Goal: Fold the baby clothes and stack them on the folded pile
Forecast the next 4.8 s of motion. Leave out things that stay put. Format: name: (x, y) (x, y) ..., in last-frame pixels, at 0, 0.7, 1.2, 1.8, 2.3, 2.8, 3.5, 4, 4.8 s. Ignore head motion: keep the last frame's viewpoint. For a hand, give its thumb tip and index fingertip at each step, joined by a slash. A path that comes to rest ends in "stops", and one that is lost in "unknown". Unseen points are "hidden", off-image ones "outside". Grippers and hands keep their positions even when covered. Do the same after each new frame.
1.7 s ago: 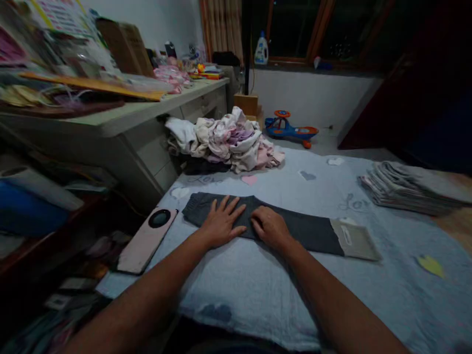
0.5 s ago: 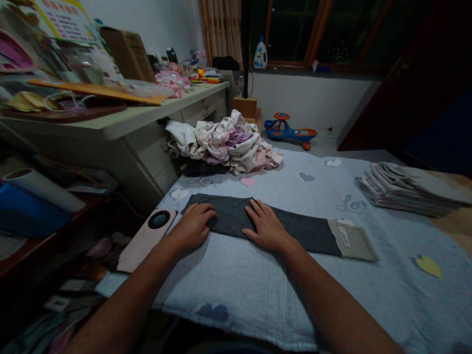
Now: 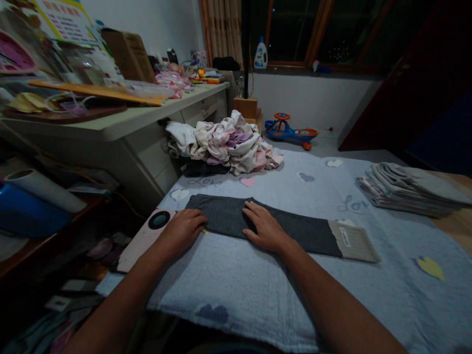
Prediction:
left hand: (203, 225)/(207, 224) (205, 227)/(212, 225) (203, 229)/(210, 228) (216, 233)/(220, 231) (213, 235)/(218, 236) (220, 216)/(222, 204) (232, 219)/(231, 203) (235, 199)/(230, 197) (222, 191)/(214, 194)
right hand: (244, 232)/(242, 210) (235, 214)/(229, 205) (229, 223)/(227, 206) (228, 227)/(228, 206) (228, 224)/(227, 207) (225, 230)/(226, 207) (246, 224)/(240, 210) (257, 231)/(256, 210) (262, 234)/(259, 214)

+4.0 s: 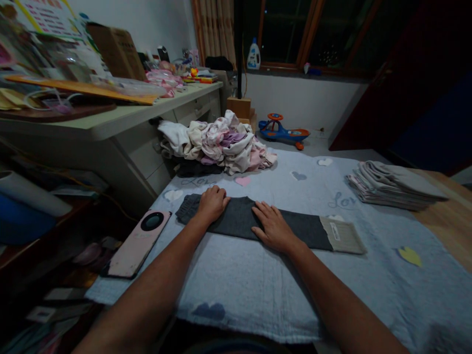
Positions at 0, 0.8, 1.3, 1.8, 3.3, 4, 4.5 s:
left hand: (229, 198)/(225, 197) (216, 191)/(209, 194) (212, 196)/(204, 189) (249, 214)/(255, 208) (261, 234)/(266, 216) (270, 240)/(271, 217) (285, 235)/(287, 219)
right hand: (252, 229)/(251, 209) (257, 232)/(254, 213) (257, 232)/(253, 214) (253, 243)/(256, 240) (279, 240)/(278, 244) (288, 230)/(288, 235) (294, 227)/(295, 228)

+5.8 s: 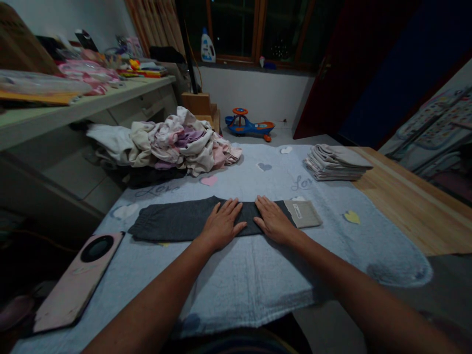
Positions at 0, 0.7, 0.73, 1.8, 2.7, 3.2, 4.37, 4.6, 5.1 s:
left hand: (246, 223)/(243, 205) (238, 218)/(240, 205) (240, 220)/(242, 206) (227, 211)/(212, 193) (213, 212)/(206, 197) (192, 213)/(184, 200) (186, 212)/(189, 200) (204, 220)/(200, 204) (204, 222)/(199, 204)
right hand: (254, 219)/(253, 202) (262, 213)/(264, 195) (264, 212)/(267, 195) (277, 205)/(284, 189) (223, 227)/(222, 208) (223, 226)/(222, 208) (209, 225)/(215, 205) (211, 225)/(216, 205) (229, 224)/(234, 203)

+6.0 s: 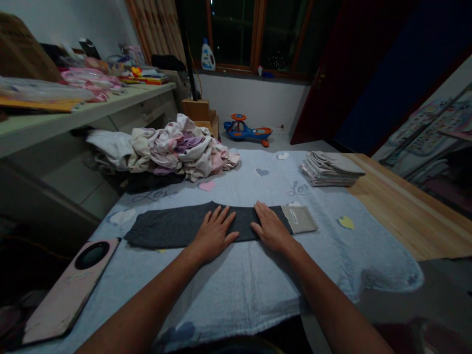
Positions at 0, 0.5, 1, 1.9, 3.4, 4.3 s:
dark gray baby pants with beige cuffs: (226, 223) (224, 224) (224, 223) (225, 222) (206, 224) (203, 223)
left hand: (238, 232)/(235, 214) (242, 235)/(241, 216) (239, 235)/(237, 216) (265, 233)/(262, 213) (238, 223)/(241, 213) (219, 217)/(219, 206)
right hand: (253, 223)/(254, 205) (278, 213)/(282, 201) (291, 208)/(295, 200) (302, 214)/(307, 203) (257, 202)/(251, 206) (258, 214)/(252, 209)

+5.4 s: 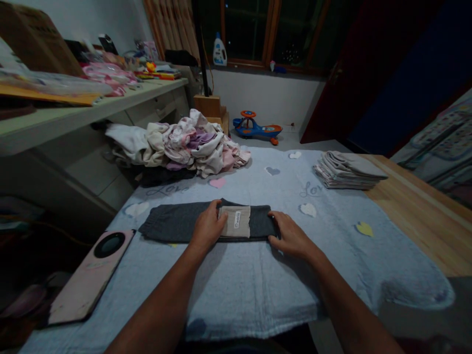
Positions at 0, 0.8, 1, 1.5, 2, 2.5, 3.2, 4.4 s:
left hand: (225, 213)/(223, 202) (227, 211)/(224, 200) (228, 213)/(226, 201) (227, 214)/(226, 202) (227, 215)/(226, 203) (226, 212)/(224, 202) (241, 221)/(245, 209) (228, 216)/(222, 198)
right hand: (272, 237)/(266, 217) (272, 232)/(268, 220) (277, 232)/(270, 220) (275, 236)/(270, 222) (269, 217)/(265, 214) (251, 229)/(248, 210) (250, 232)/(248, 211) (257, 224)/(256, 207)

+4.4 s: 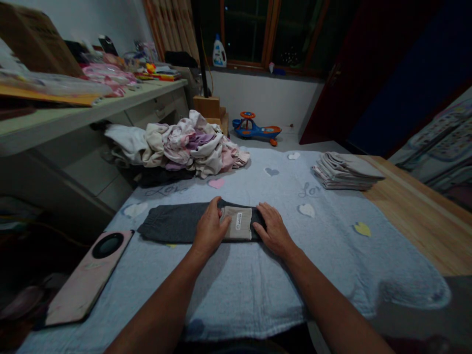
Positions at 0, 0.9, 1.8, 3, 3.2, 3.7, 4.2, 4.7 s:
left hand: (227, 217)/(221, 198) (231, 215)/(227, 195) (219, 217)/(220, 200) (224, 219)/(233, 213) (224, 219)/(233, 214) (220, 217)/(226, 213) (190, 215)/(193, 209) (168, 213)/(163, 200)
right hand: (256, 224)/(254, 207) (265, 214)/(250, 204) (265, 214)/(256, 205) (274, 238)/(267, 227) (276, 240)/(267, 231) (238, 231)/(235, 212) (231, 233)/(228, 214) (219, 242)/(213, 224)

